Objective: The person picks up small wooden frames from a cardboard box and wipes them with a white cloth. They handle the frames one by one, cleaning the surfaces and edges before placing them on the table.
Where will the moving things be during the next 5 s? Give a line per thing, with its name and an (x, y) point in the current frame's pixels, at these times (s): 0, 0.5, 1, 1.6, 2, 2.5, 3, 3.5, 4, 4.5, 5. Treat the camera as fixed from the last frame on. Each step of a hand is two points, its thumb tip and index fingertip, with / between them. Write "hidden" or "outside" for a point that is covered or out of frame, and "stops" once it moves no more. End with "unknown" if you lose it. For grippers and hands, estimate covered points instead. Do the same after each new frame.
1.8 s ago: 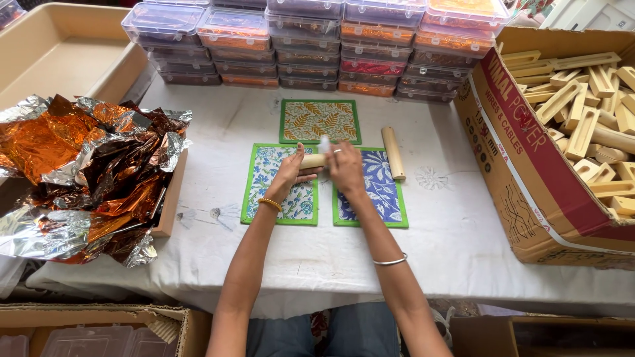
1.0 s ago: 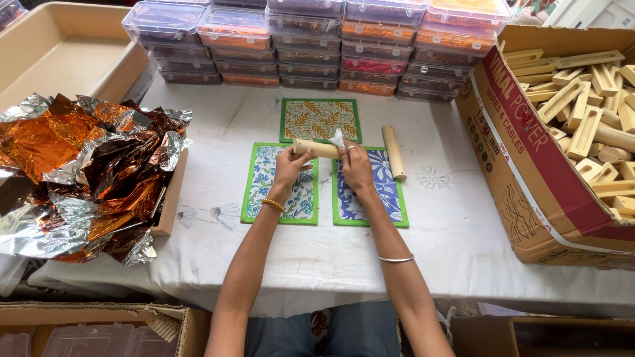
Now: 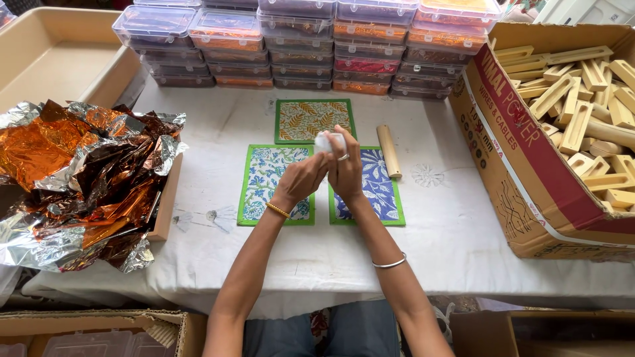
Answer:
slotted wooden frame: (322, 162) (325, 167) (331, 169) (327, 162) (323, 164) (318, 156) (320, 156) (316, 156) (318, 155) (314, 158) (270, 141)
white cloth: (326, 143) (336, 150) (332, 152) (335, 146) (333, 148) (347, 142) (351, 136) (315, 154) (322, 156) (322, 152) (359, 137)
left hand: (328, 165)/(323, 156) (333, 174)/(325, 169) (337, 176)/(324, 169) (333, 169)/(321, 164) (331, 172)/(321, 167) (320, 168)/(299, 156) (313, 170)/(305, 153) (312, 172)/(304, 156) (311, 172)/(305, 153) (313, 173)/(306, 154) (259, 146)/(257, 145)
right hand: (330, 150)/(330, 133) (336, 148)/(336, 144) (341, 141)/(339, 155) (336, 144)/(334, 146) (327, 146)/(331, 141) (334, 143)/(341, 136) (351, 142)/(359, 136) (320, 164)/(315, 155) (322, 164)/(313, 158) (327, 156)/(328, 149) (373, 134)/(378, 120)

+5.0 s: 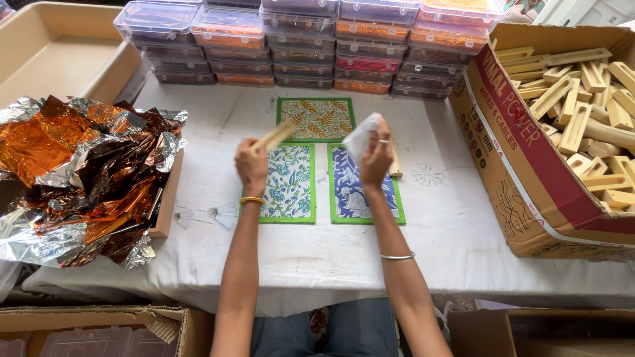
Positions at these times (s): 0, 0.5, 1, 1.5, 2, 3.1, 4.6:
slotted wooden frame: (272, 139) (241, 140) (243, 150) stops
slotted wooden frame: (394, 161) (385, 146) (383, 143) (388, 150) (387, 145) (335, 152) (329, 165)
white cloth: (361, 136) (390, 146) (385, 141) (382, 134) (388, 141) (335, 155) (343, 154)
left hand: (261, 144)/(258, 143) (237, 144)/(229, 136) (384, 206)/(401, 186) (347, 246)/(380, 223) (327, 333)/(374, 323) (315, 171)/(307, 143) (316, 178)/(317, 158)
right hand: (375, 132)/(380, 119) (380, 152)/(399, 143) (374, 155)/(391, 132) (375, 153)/(378, 132) (379, 153)/(387, 137) (343, 165)/(335, 152) (352, 157)/(344, 152)

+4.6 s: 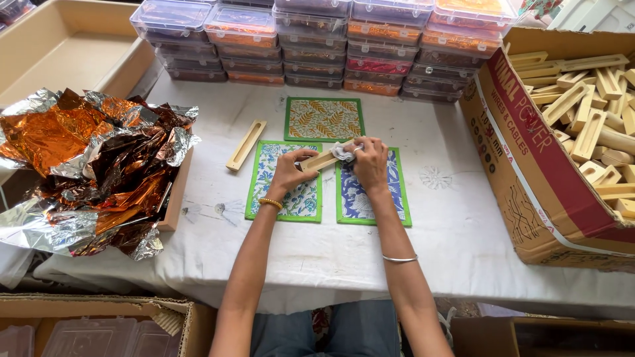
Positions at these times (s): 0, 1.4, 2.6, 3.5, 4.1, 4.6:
white cloth: (343, 151) (316, 162) (318, 157) (323, 154) (358, 133) (321, 144)
left hand: (316, 173)/(318, 154) (314, 171)/(315, 150) (315, 171)/(315, 149) (316, 170)/(315, 150) (313, 164)/(315, 148) (311, 161)/(313, 147)
right hand: (352, 154)/(344, 149) (326, 160)/(320, 154) (329, 160)/(321, 152) (336, 157)/(331, 149) (360, 140)/(365, 131) (328, 159)/(313, 140)

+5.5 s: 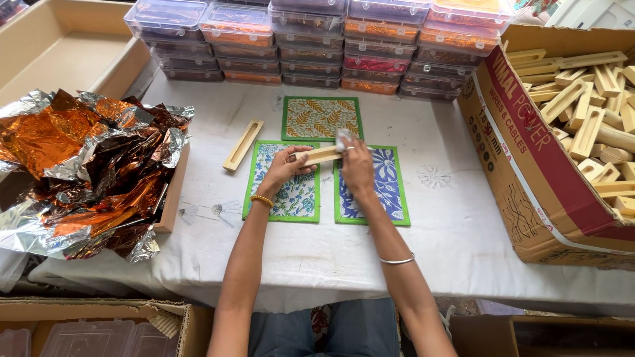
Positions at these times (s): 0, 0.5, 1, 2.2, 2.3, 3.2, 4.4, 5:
slotted wooden frame: (321, 155) (323, 151) (323, 148) (331, 157) (321, 154) (330, 156) (337, 155) (326, 155)
white cloth: (343, 140) (346, 137) (314, 142) (312, 157) (327, 160) (340, 149) (316, 157) (313, 153)
left hand: (308, 155)/(312, 149) (302, 149)/(307, 146) (306, 153)/(309, 145) (304, 162)/(306, 142) (301, 159)/(306, 142) (320, 167)/(321, 151) (307, 150)/(314, 160) (297, 148)/(305, 157)
right hand: (346, 150)/(344, 137) (348, 148)/(347, 134) (325, 156)/(316, 140) (317, 158)/(316, 145) (330, 154)/(329, 143) (342, 146)/(345, 137) (318, 157)/(315, 141) (312, 161)/(317, 140)

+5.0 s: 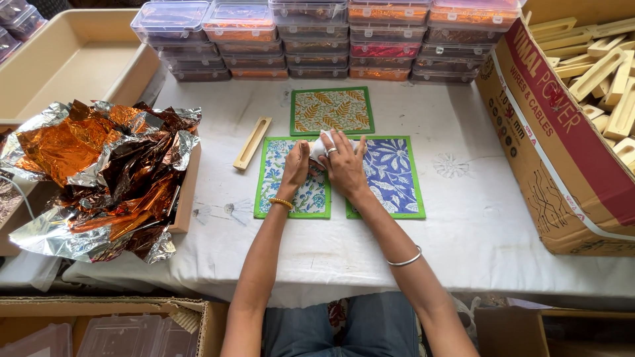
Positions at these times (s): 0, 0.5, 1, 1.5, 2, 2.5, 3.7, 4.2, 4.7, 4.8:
slotted wooden frame: (335, 148) (323, 143) (326, 140) (339, 143) (339, 144) (345, 144) (339, 126) (354, 143) (348, 152) (347, 153)
white cloth: (321, 147) (336, 138) (347, 135) (375, 133) (368, 135) (366, 133) (384, 134) (375, 122) (381, 124) (383, 118)
left hand: (305, 142)/(315, 150) (294, 134)/(311, 142) (295, 134)/(314, 141) (324, 145)/(315, 131) (411, 254)/(437, 238) (345, 161)/(338, 132) (325, 142)/(327, 153) (338, 153)/(334, 167) (337, 156)/(333, 177) (332, 157)/(328, 176)
right hand: (320, 154)/(325, 133) (340, 144)/(337, 123) (346, 135)/(353, 120) (378, 124)/(370, 131) (370, 124)/(368, 135) (371, 124)/(366, 134) (409, 122)/(401, 113) (398, 127)/(387, 120) (386, 122)/(374, 119) (375, 126)/(371, 123)

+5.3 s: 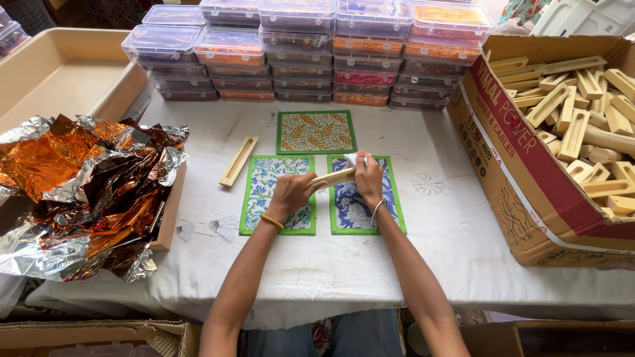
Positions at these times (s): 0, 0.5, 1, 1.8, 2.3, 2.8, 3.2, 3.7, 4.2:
slotted wooden frame: (334, 177) (334, 176) (333, 175) (331, 175) (328, 152) (347, 172) (341, 178) (346, 170) (345, 175)
white cloth: (353, 159) (351, 157) (356, 153) (357, 155) (325, 172) (361, 162) (359, 164) (348, 167) (368, 164)
left hand: (324, 185)/(314, 185) (323, 183)/(315, 187) (321, 179)/(320, 189) (327, 190)/(317, 170) (312, 176)/(308, 164) (331, 185)/(329, 164) (338, 188)/(328, 177) (334, 191)/(324, 185) (329, 190)/(319, 181)
right hand: (361, 151)/(358, 155) (357, 151)/(352, 154) (360, 150)/(358, 147) (360, 150)/(360, 146) (332, 167)/(327, 156) (366, 154)/(354, 152) (364, 155)/(354, 152) (343, 158)/(342, 159) (377, 151)/(364, 154)

